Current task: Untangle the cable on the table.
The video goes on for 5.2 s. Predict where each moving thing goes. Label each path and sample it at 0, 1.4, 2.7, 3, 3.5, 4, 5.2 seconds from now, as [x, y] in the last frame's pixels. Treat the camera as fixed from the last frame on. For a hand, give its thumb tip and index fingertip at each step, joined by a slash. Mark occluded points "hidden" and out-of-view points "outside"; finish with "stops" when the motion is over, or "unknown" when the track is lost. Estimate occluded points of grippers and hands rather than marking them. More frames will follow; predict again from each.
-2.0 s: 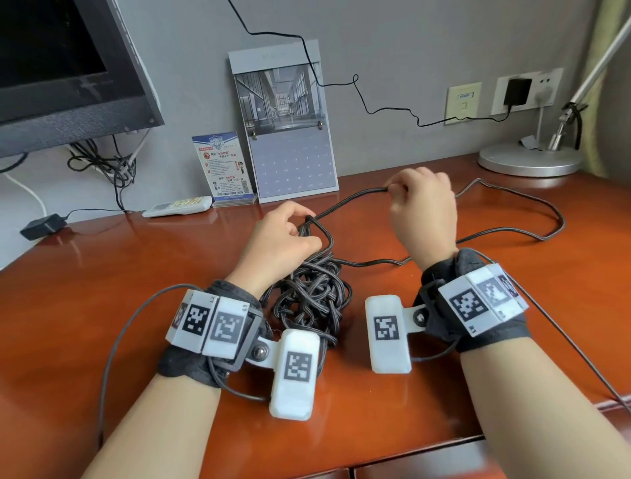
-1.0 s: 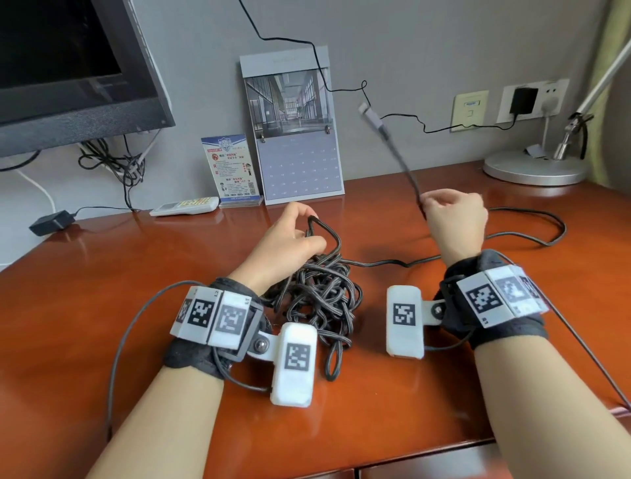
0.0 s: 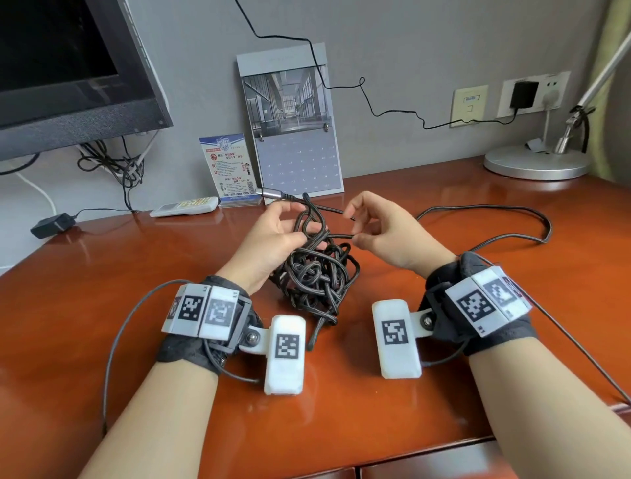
tangled black cable: [317, 271] [312, 275] [343, 280] [341, 269] [338, 261] [346, 254] [356, 255]
left hand: [304, 240]/[310, 210] [293, 228]/[299, 228] [318, 241]/[307, 227] [306, 217]/[301, 219] [283, 209]/[294, 201] [274, 205]/[283, 200] [263, 208]/[230, 196]
right hand: [354, 237]/[347, 219] [337, 236]/[341, 220] [330, 227]/[344, 239] [337, 211]/[346, 224] [346, 208]/[358, 220] [357, 199]/[368, 208] [361, 205]/[375, 216]

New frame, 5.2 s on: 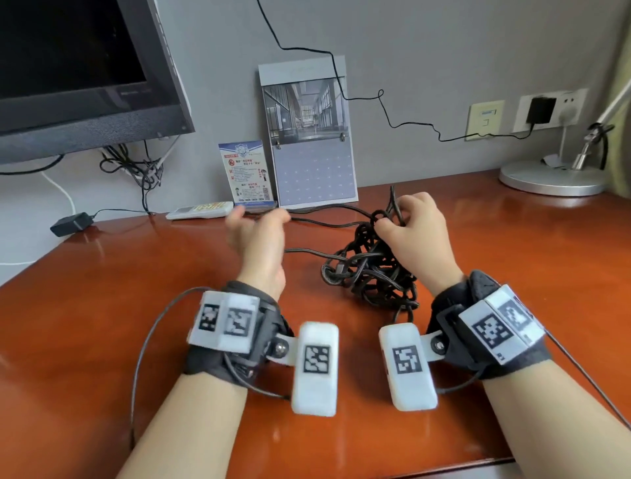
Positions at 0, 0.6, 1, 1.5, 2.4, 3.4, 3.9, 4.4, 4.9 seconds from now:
tangled black cable: [375, 265] [358, 276] [377, 265] [390, 260] [377, 264] [367, 266] [389, 259] [370, 266] [377, 265]
left hand: [284, 215]/[251, 202] [316, 227]/[330, 231] [262, 205]/[271, 208] [223, 208]/[231, 204] [307, 213]/[299, 225] [341, 216]/[341, 233] [265, 203]/[262, 225] [340, 229]/[348, 236] [278, 207]/[267, 223]
right hand: [381, 215]/[396, 227] [352, 228]/[363, 236] [379, 214]/[386, 220] [400, 207]/[405, 214] [386, 210]/[391, 217] [368, 221]/[367, 224] [402, 208]/[404, 214] [374, 218]/[375, 223] [389, 215]/[389, 217]

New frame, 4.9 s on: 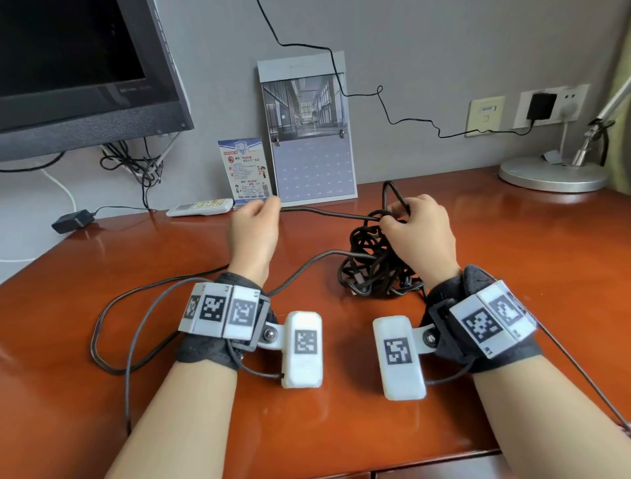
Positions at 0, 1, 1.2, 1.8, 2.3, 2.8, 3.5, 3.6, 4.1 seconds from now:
tangled black cable: [375, 261] [357, 258] [358, 256] [355, 259] [356, 265] [378, 252] [385, 249] [387, 247] [363, 248]
left hand: [276, 203]/[265, 219] [334, 219]/[337, 235] [325, 222]/[333, 228] [340, 225]/[342, 232] [333, 221]/[330, 240] [302, 207]/[305, 217] [330, 219]/[342, 229] [356, 242]/[362, 253] [313, 223]/[323, 239]
right hand: [386, 211]/[387, 214] [364, 221]/[383, 213] [376, 221]/[380, 208] [363, 227]/[362, 218] [355, 227]/[367, 232] [385, 211]/[397, 213] [398, 196]/[398, 196] [414, 194]/[405, 194] [398, 210]/[392, 216]

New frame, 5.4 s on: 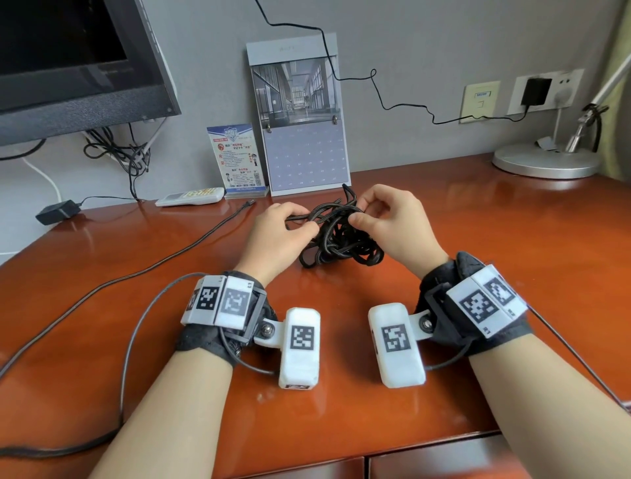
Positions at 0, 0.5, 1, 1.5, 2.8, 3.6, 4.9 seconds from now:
tangled black cable: [339, 235] [342, 241] [342, 252] [321, 233] [322, 218] [337, 234] [342, 240]
left hand: [312, 218]/[315, 209] [291, 208]/[309, 210] [309, 219]/[322, 224] [281, 217]/[296, 217] [303, 199]/[306, 209] [330, 229]/[325, 226] [319, 219]/[331, 203]
right hand: [350, 214]/[358, 213] [363, 211]/[367, 213] [358, 215]/[362, 218] [350, 221]/[356, 237] [336, 230]/[328, 222] [335, 231]/[332, 225] [344, 203]/[359, 213]

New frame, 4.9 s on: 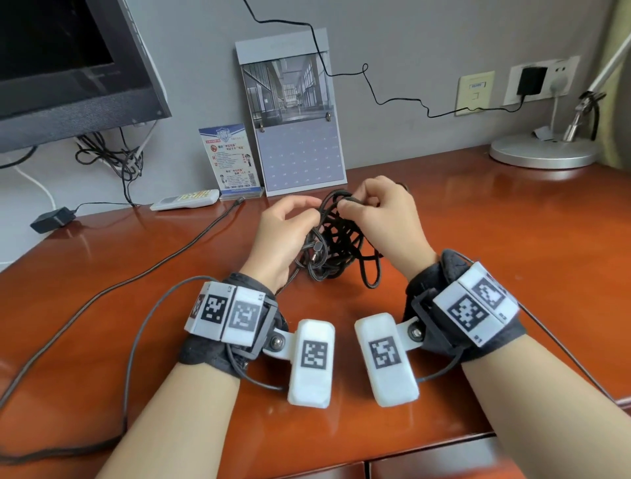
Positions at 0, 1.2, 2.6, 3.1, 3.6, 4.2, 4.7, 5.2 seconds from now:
tangled black cable: [337, 239] [350, 238] [339, 240] [346, 248] [331, 243] [328, 242] [320, 240] [318, 239]
left hand: [314, 218]/[325, 202] [315, 223]/[331, 221] [315, 217]/[326, 214] [325, 222]/[340, 221] [306, 217]/[319, 215] [304, 216]/[317, 212] [295, 215]/[308, 214] [297, 216]/[311, 214]
right hand: [338, 202]/[354, 211] [385, 160]/[386, 164] [375, 206]/[340, 183] [359, 228]/[350, 222] [455, 193]/[450, 180] [332, 217]/[320, 207] [433, 173]/[421, 167] [323, 262]/[312, 243]

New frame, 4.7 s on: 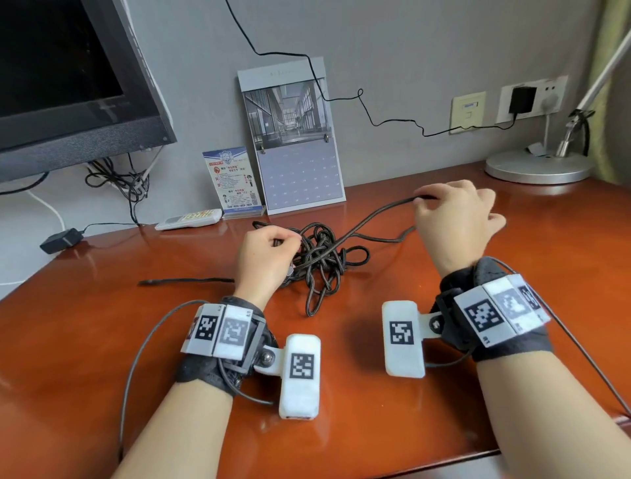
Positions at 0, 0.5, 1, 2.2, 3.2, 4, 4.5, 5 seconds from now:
tangled black cable: [317, 259] [315, 259] [313, 258] [315, 259] [321, 262] [325, 250] [314, 267] [310, 271]
left hand: [294, 235]/[306, 234] [296, 236]/[308, 235] [287, 234]/[297, 236] [288, 234]/[300, 234] [292, 241]/[309, 242] [322, 230]/[329, 214] [325, 241]/[331, 241] [327, 247]/[325, 241]
right hand: [426, 193]/[414, 187] [321, 281]/[310, 262] [427, 198]/[420, 191] [463, 207]/[466, 184] [347, 238]/[345, 243] [340, 255]/[337, 261] [331, 259]/[333, 267] [326, 246]/[338, 261]

